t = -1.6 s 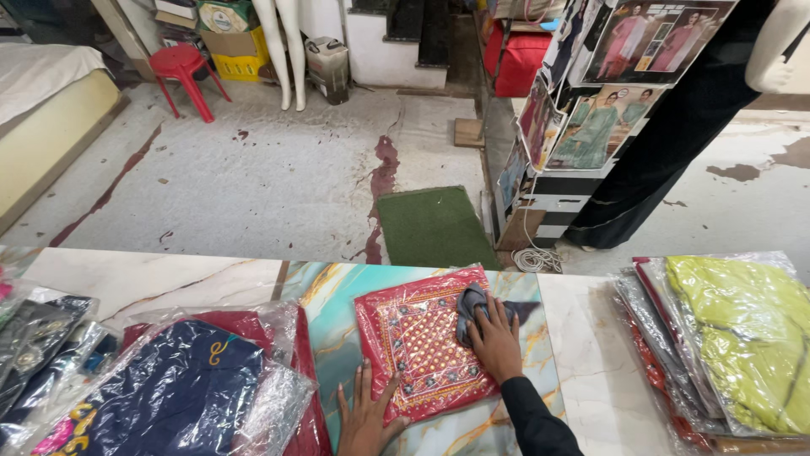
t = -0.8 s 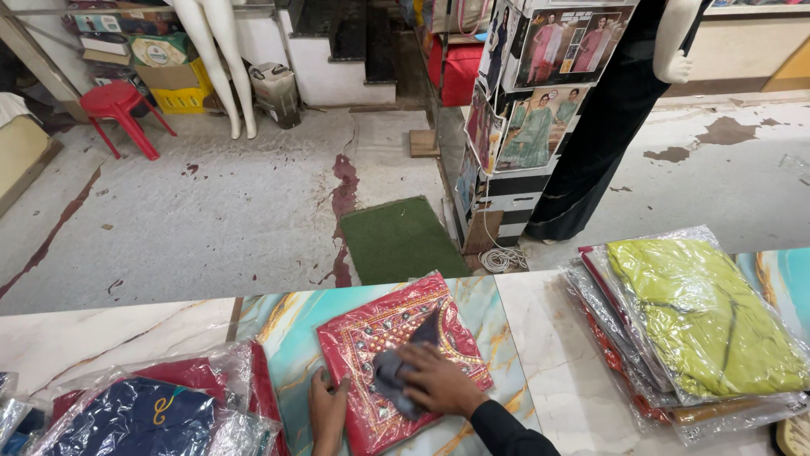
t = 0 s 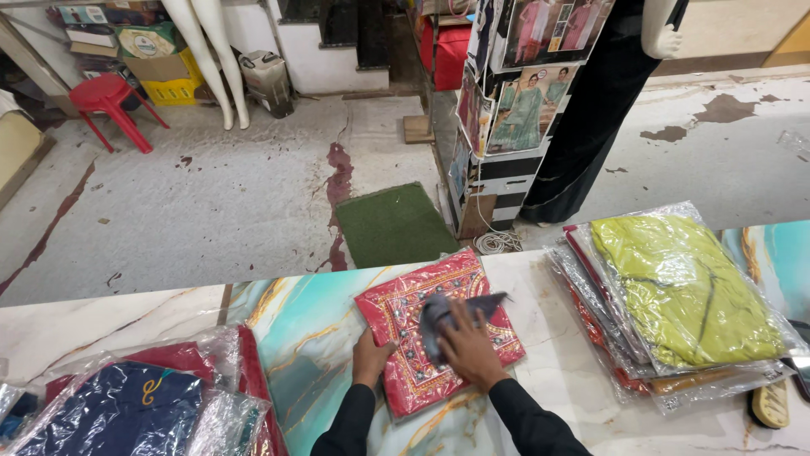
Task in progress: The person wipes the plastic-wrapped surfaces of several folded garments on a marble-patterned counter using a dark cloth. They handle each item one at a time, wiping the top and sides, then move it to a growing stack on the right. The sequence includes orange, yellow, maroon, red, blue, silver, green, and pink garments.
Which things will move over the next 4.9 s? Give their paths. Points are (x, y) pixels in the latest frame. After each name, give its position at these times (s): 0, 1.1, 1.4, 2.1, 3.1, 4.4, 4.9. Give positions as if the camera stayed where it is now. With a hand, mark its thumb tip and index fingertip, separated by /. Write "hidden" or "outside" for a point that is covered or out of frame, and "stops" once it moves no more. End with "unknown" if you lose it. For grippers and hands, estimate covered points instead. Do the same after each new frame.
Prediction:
red embroidered garment in plastic wrap: (437, 329) (451, 334) (439, 337) (404, 354) (412, 345) (382, 333) (386, 312)
dark grey wiping cloth: (445, 319) (447, 342) (493, 316) (492, 335) (376, 331) (447, 344) (493, 364)
left hand: (397, 342)/(385, 329) (406, 343)/(401, 334) (403, 346)/(404, 342) (338, 401)/(365, 376) (381, 404)/(363, 369) (414, 388)/(400, 351) (368, 386)/(357, 380)
right hand: (442, 338)/(445, 321) (451, 360)/(446, 340) (489, 322)/(505, 304) (507, 345)/(493, 326) (382, 362)/(377, 350) (455, 366)/(433, 346) (436, 352)/(432, 340)

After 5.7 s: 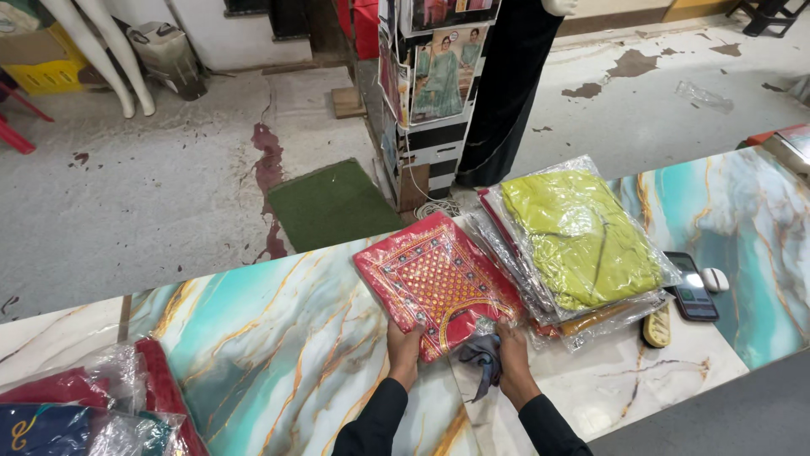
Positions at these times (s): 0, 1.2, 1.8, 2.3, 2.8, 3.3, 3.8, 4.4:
red embroidered garment in plastic wrap: (438, 284) (424, 294) stops
dark grey wiping cloth: (481, 357) (239, 413) (366, 329) (265, 398) (255, 374) (246, 352) (287, 337) (390, 284)
navy floral garment in plastic wrap: (44, 431) outside (279, 342) (306, 336) (304, 335) (303, 335) (304, 334) (240, 284)
left hand: (423, 323)/(409, 308) outside/(57, 444) (287, 427)/(304, 413) (266, 389)/(269, 387) (262, 391)/(262, 392) (262, 391)/(261, 392) (259, 387)/(265, 386) (270, 353)/(280, 324)
right hand: (502, 322)/(497, 334) (229, 358)/(221, 385) (370, 311)/(361, 307) (275, 397)/(257, 375) (274, 381)/(251, 365) (267, 370)/(244, 355) (307, 349)/(278, 342) (398, 282)/(397, 264)

